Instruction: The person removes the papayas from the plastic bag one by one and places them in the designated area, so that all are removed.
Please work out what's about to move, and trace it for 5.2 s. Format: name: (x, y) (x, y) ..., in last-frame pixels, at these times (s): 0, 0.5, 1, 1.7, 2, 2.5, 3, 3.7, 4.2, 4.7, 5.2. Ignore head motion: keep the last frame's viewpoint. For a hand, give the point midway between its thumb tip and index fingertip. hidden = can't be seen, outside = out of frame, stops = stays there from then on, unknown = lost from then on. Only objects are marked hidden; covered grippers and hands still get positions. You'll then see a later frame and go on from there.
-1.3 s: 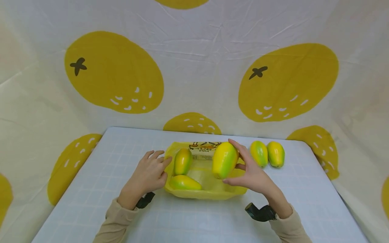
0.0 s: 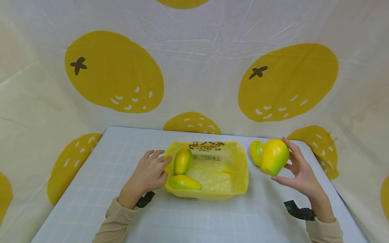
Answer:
yellow-green papaya: (275, 157) (280, 163) (280, 170) (277, 179) (274, 180) (271, 183) (269, 185) (266, 184) (267, 184) (271, 185) (271, 185)
right hand: (280, 160) (284, 166) (281, 173) (277, 180) (274, 182) (273, 184) (271, 185) (268, 186) (269, 183) (267, 173) (263, 164)

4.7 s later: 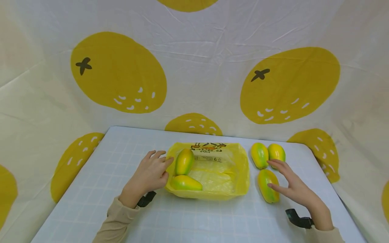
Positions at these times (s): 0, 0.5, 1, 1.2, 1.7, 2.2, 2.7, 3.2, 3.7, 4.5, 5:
right hand: (268, 175) (264, 166) (249, 154) (239, 151) (213, 152) (197, 158) (185, 160) (182, 164) (185, 162) (184, 167) (188, 170)

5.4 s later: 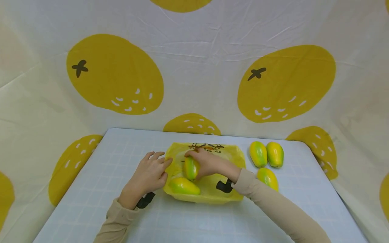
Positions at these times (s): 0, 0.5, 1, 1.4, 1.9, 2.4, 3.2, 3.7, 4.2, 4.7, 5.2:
yellow-green papaya: (192, 167) (198, 167) (208, 166) (220, 164) (238, 165) (261, 162) (292, 151) (300, 147) (304, 140) (301, 143) (296, 153)
right hand: (189, 170) (195, 170) (206, 169) (220, 170) (241, 172) (267, 170) (300, 158) (307, 153) (309, 144) (305, 146) (297, 154)

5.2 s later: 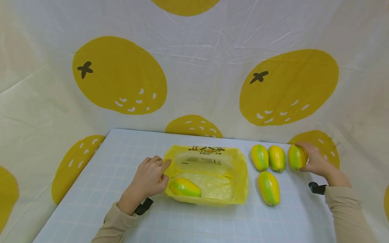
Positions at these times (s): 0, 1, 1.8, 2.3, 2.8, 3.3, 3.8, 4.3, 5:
right hand: (299, 158) (293, 160) (292, 160) (291, 160) (292, 160) (293, 160) (293, 160) (294, 159) (286, 149)

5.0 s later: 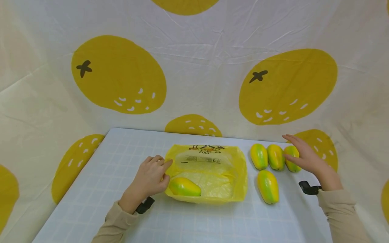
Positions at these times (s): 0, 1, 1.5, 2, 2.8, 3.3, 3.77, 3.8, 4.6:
yellow-green papaya: (185, 187) (185, 187) (185, 187) (185, 187) (185, 187) (184, 189) (185, 189) (185, 189) (195, 177)
right hand: (285, 147) (246, 147) (214, 157) (196, 174) (186, 188) (182, 189) (183, 188) (184, 188) (195, 177)

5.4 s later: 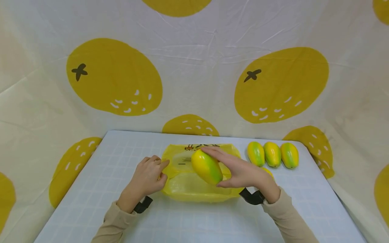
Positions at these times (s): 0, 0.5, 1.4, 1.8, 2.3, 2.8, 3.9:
yellow-green papaya: (207, 167) (224, 167) (269, 164) (284, 164) (289, 170) (287, 178) (283, 180)
right hand: (209, 169) (228, 171) (275, 167) (289, 167) (291, 172) (288, 179) (283, 182)

